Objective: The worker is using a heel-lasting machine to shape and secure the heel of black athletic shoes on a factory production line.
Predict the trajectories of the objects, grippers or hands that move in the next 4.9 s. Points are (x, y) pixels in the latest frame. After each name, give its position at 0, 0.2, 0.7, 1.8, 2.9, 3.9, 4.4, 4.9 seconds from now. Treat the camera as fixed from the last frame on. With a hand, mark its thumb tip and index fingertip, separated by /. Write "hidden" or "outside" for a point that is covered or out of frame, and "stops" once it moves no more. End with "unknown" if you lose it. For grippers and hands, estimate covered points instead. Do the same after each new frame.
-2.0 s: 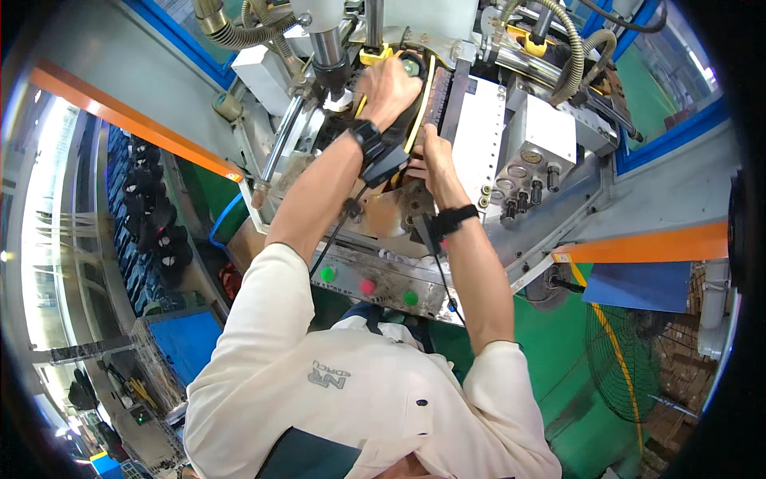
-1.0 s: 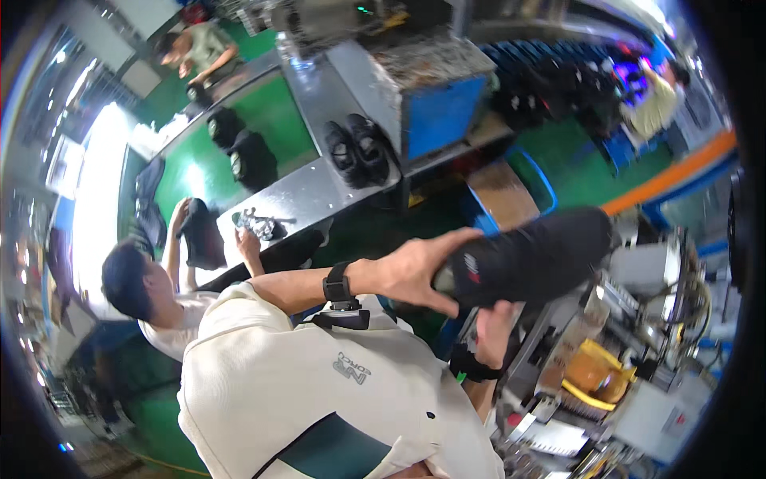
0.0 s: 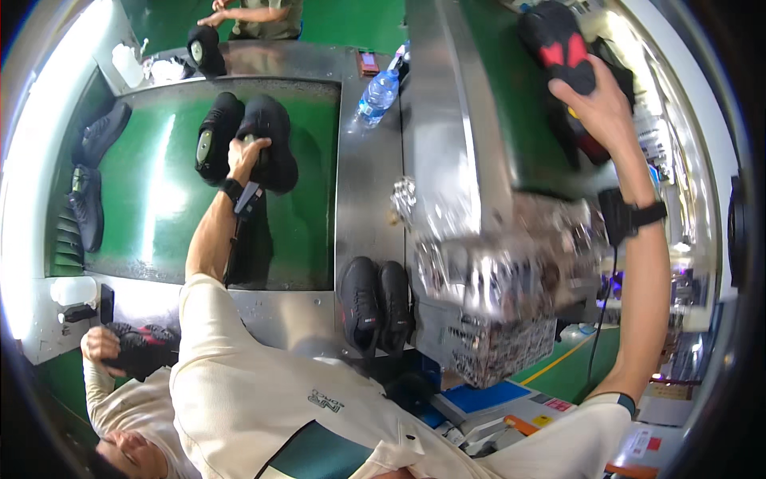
black athletic shoe on green last: (268, 141) (270, 116) (287, 120) hidden hidden hidden hidden hidden
black athletic shoe on green last: (565, 66) (587, 79) (618, 123) outside outside outside outside outside
left hand: (268, 140)/(251, 144) (267, 139)/(250, 126) (359, 283)/(364, 268) outside outside outside outside (413, 460)/(428, 465)
right hand: (557, 81)/(590, 54) (612, 113)/(622, 98) (636, 135)/(637, 106) outside outside outside outside outside

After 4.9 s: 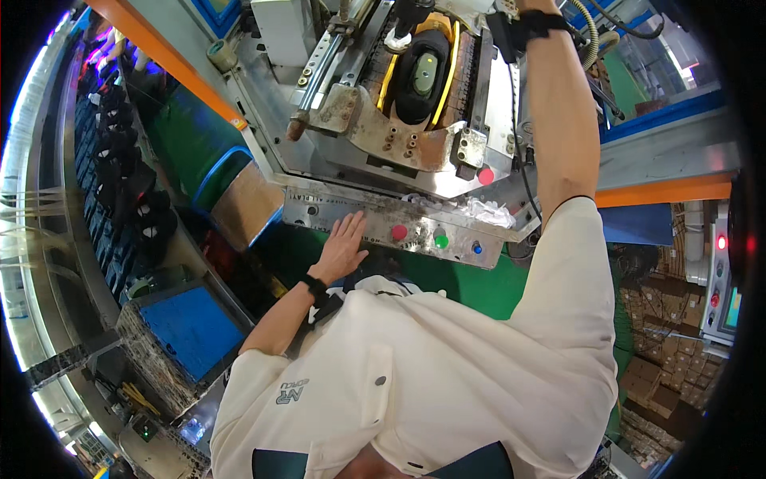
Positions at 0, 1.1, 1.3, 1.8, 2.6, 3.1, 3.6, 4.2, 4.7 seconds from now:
black athletic shoe on green last: hidden hidden hidden hidden (591, 128) (502, 99) (452, 82) (443, 67) (455, 66)
left hand: (364, 249)/(363, 219) (342, 260)/(338, 235) (396, 260)/(397, 235) (434, 266)/(439, 241) (553, 160)/(548, 151) (501, 129)/(475, 112) (437, 101)/(415, 91) (444, 58)/(424, 58) (455, 65)/(434, 60)
right hand: outside (512, 81)/(518, 76) (576, 468)/(548, 437) (606, 420)/(584, 402) (525, 266)/(521, 270) (536, 274)/(533, 277) (504, 182)/(497, 188) (455, 75)/(441, 99) (454, 64)/(439, 81)

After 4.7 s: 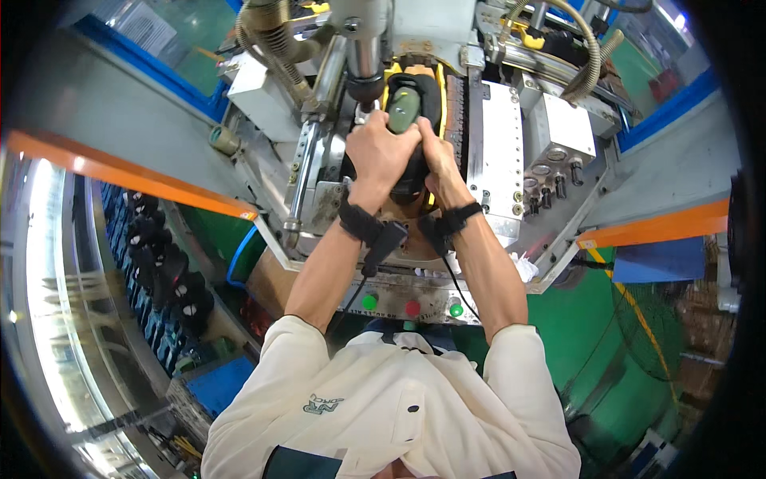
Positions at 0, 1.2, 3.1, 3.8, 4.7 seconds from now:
black athletic shoe on green last: (408, 132) outside outside stops
black athletic shoe on green last: hidden hidden outside (318, 412) (396, 140)
left hand: (412, 127)/(389, 128) outside/(309, 476) outside (290, 438)/(305, 397) (302, 290)/(310, 258)
right hand: (418, 120)/(414, 137) (302, 475)/(265, 449) unknown

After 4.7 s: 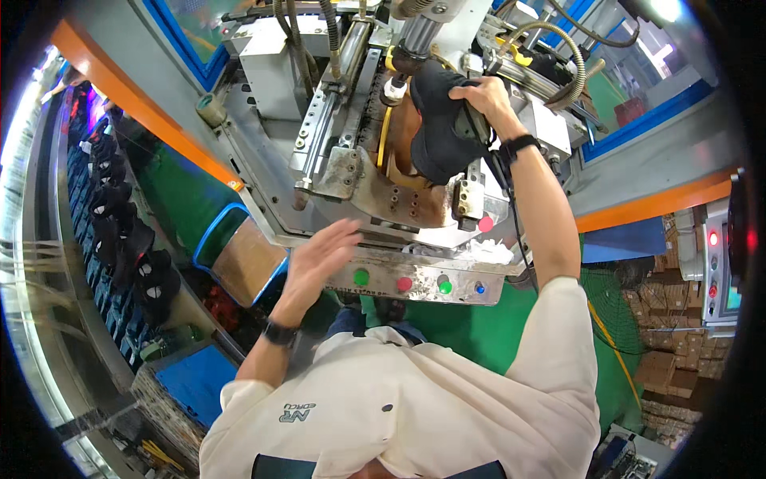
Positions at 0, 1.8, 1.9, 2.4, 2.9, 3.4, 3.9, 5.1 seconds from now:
black athletic shoe on green last: (443, 122) (422, 142) (422, 142) (422, 142) (422, 142) (422, 142) hidden hidden
left hand: (344, 249)/(345, 220) (360, 304)/(353, 283) (359, 308)/(351, 287) (360, 313)/(357, 280) (359, 316)/(351, 285) (350, 366)/(328, 355) (330, 381)/(307, 381) outside
right hand: (453, 96)/(473, 91) (451, 30)/(451, 2) (462, 38)/(464, 9) outside outside (88, 445)/(75, 429) outside (360, 393)/(342, 381)

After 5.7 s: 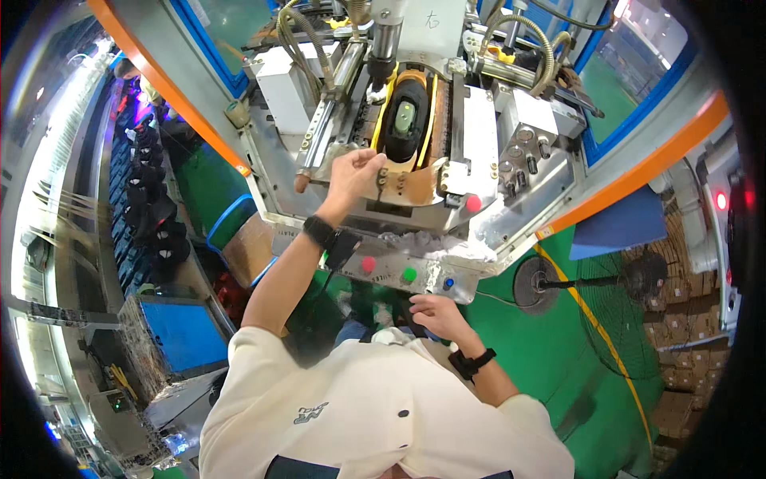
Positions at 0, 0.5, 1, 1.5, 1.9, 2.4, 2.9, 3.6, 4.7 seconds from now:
black athletic shoe on green last: (405, 117) (398, 100) (387, 91) (365, 98) (278, 272) outside outside outside outside
black athletic shoe on green last: hidden hidden hidden hidden hidden (42, 304) (42, 304) (42, 304) (52, 330)
left hand: (381, 158)/(377, 152) (396, 132)/(381, 126) (383, 115)/(375, 115) (379, 128)/(384, 136) (330, 282)/(321, 271) (314, 469)/(306, 461) (270, 477)/(273, 474) (237, 474)/outside (157, 360)/(148, 357)
right hand: (416, 316)/(411, 301) (466, 257)/(465, 250) (403, 120)/(415, 131) (416, 118)/(423, 107) (388, 207)/(368, 206) (283, 429)/(265, 419) (149, 349)/(139, 340) (161, 324)/(151, 314) (56, 374)/(43, 352)

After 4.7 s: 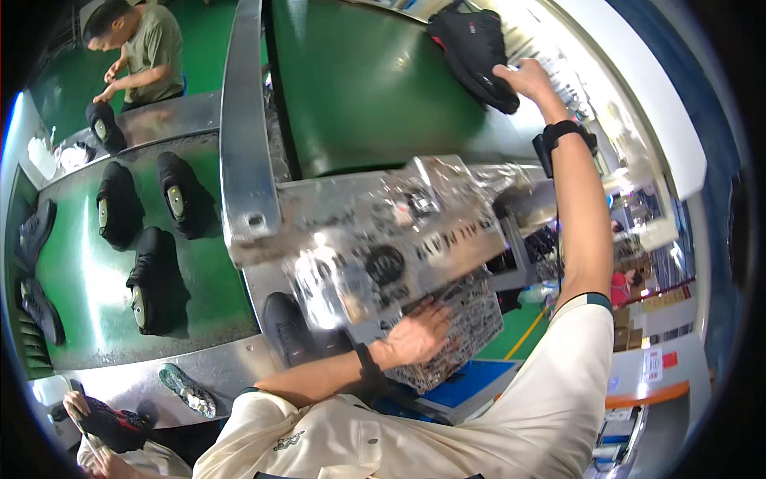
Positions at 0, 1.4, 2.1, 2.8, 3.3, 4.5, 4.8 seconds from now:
black athletic shoe on green last: (474, 54) (469, 423) outside outside outside stops
left hand: (443, 341)/(446, 320) (471, 391)/(480, 417) outside (497, 470)/(492, 467) (476, 428)/(469, 427) (398, 459)/(423, 464) (399, 460)/(423, 465)
right hand: (490, 69)/(515, 66) (508, 474)/(535, 458) outside outside outside outside outside

